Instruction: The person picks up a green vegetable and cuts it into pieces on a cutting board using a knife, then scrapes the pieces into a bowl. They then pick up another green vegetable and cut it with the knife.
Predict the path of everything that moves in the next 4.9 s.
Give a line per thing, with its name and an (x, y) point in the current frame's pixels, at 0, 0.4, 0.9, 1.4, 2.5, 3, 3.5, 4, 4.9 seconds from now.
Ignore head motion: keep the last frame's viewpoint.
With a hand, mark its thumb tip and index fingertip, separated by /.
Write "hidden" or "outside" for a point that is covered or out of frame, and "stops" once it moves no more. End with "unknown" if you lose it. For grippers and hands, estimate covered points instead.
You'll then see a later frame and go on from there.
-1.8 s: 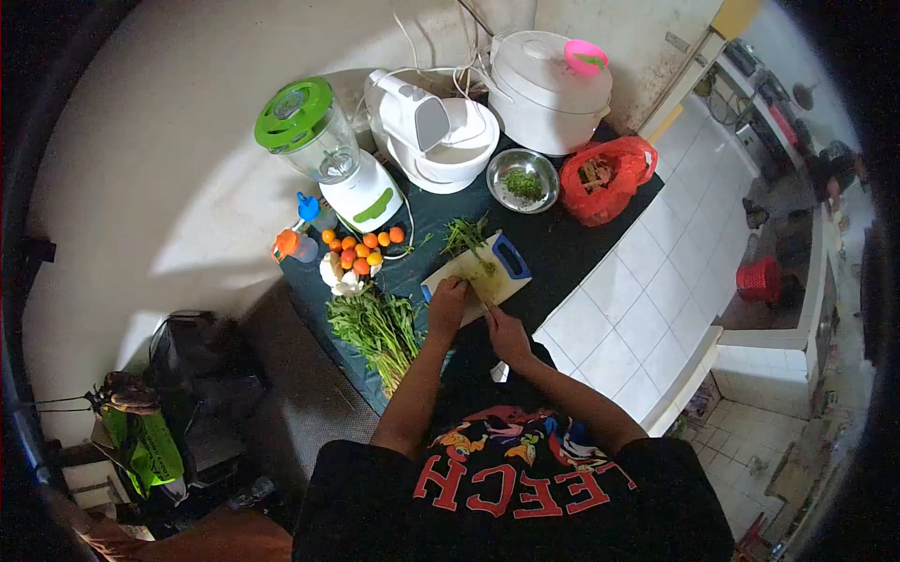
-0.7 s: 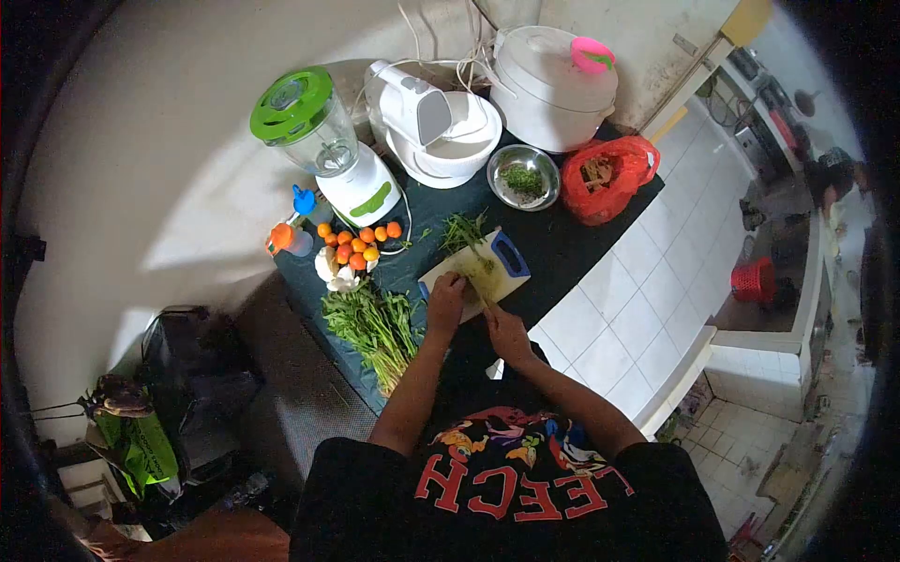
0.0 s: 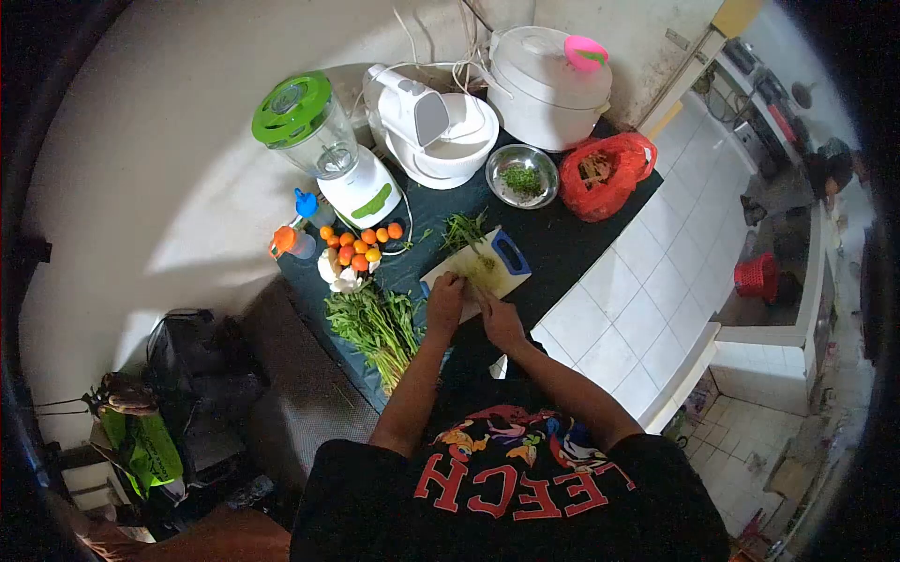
kitchen knife with lavender handle: (481, 299) (478, 298) (477, 300) (476, 306) (473, 303) (474, 305) (499, 308) (505, 306) (513, 303)
green vegetable stem: (463, 278) (461, 279) (461, 279) (458, 280) (455, 284) (457, 284) (443, 249) (456, 222) hidden
left hand: (460, 284)/(462, 275) (458, 283)/(460, 275) (459, 278)/(460, 273) (458, 278)/(458, 275) (454, 280)/(454, 277) (458, 283)/(455, 279) (439, 246)/(439, 242) (450, 221)/(450, 219) (421, 243)/(423, 237)
right hand: (480, 298)/(481, 289) (480, 297)/(481, 288) (477, 295)/(479, 293) (478, 303)/(480, 297) (474, 302)/(476, 294) (473, 308)/(477, 301) (508, 315)/(505, 299) (517, 320)/(514, 302) (524, 313)/(519, 301)

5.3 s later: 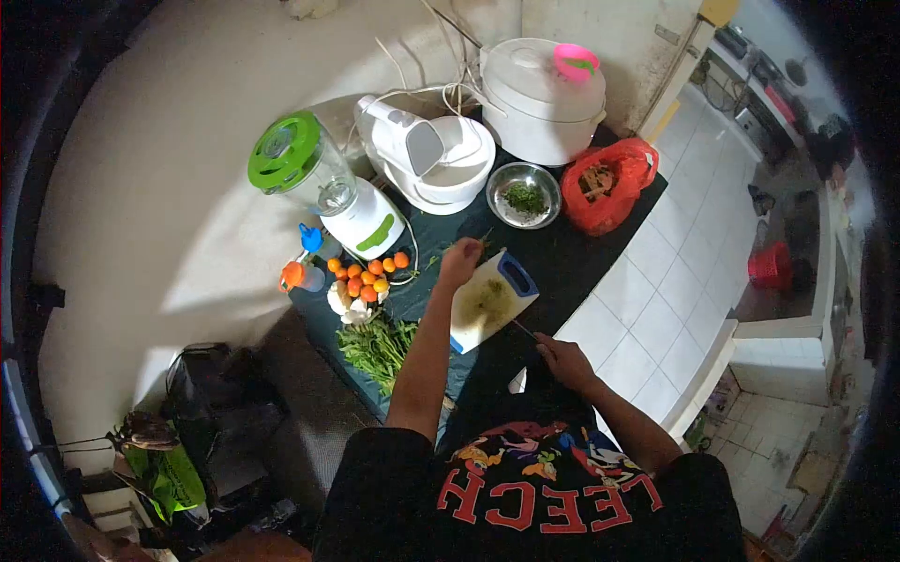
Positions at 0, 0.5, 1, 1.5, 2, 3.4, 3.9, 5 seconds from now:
kitchen knife with lavender handle: (529, 333) (518, 311) (506, 281) (513, 279) (516, 284) (510, 308) (502, 308) (512, 313)
green vegetable stem: (482, 244) (458, 278) (483, 294) (499, 290) (500, 294) (490, 295) (480, 297) (449, 266)
left hand: (481, 250)/(480, 244) (454, 274)/(455, 264) (482, 298)/(485, 285) (490, 292)/(494, 280) (490, 298)/(494, 283) (498, 311)/(492, 282) (493, 314)/(493, 280) (447, 265)/(445, 259)
right hand: (540, 344)/(537, 332) (538, 323)/(535, 321) (528, 291)/(513, 317) (537, 289)/(523, 323) (540, 297)/(527, 333) (538, 328)/(514, 311) (530, 327)/(506, 333) (530, 328)/(521, 320)

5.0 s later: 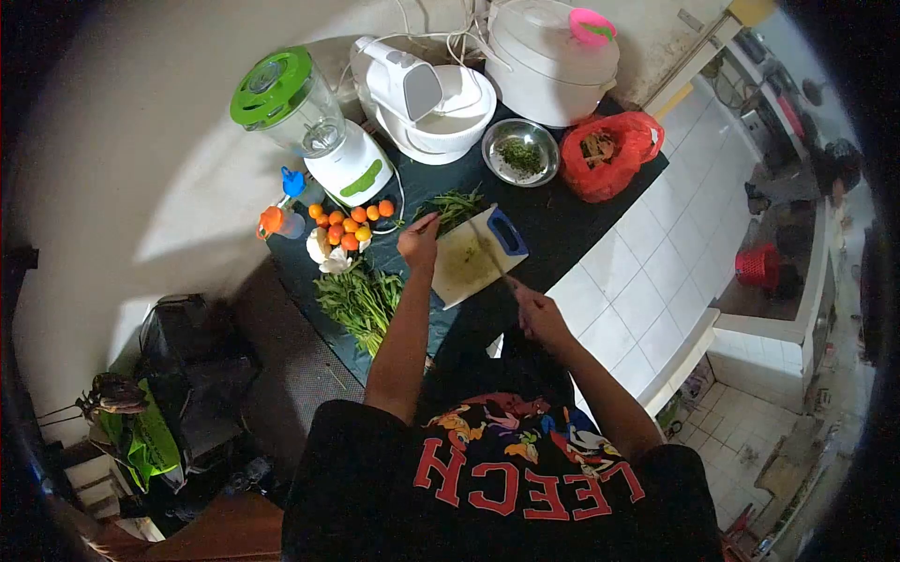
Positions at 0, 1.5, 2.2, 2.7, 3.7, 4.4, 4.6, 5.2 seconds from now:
kitchen knife with lavender handle: (501, 271) (494, 298) (486, 290) (479, 288) (473, 287) stops
green vegetable stem: (436, 218) (466, 261) (469, 268) (465, 267) stops
left hand: (435, 216)/(432, 210) (462, 267)/(461, 260) stops
right hand: (519, 288)/(509, 279) (500, 316)/(502, 297) (488, 300)/(487, 279) (482, 298)/(483, 279) (475, 289)/(477, 274) (473, 302)/(475, 278) stops

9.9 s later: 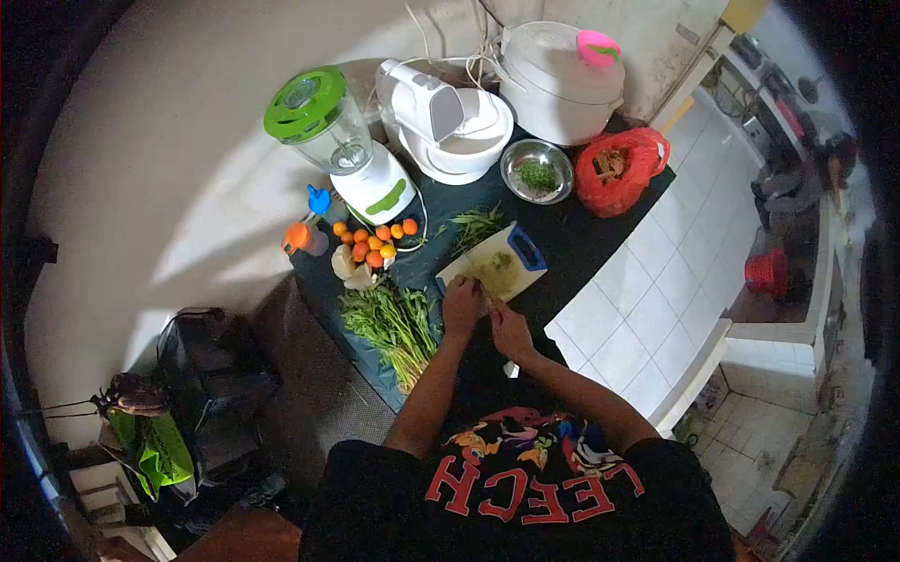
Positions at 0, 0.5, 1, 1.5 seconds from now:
green vegetable stem: (478, 284) (475, 283) (463, 259) (457, 244)
left hand: (476, 282)/(473, 280) (475, 280)/(472, 281) (462, 261)/(461, 254) (456, 244)/(455, 241)

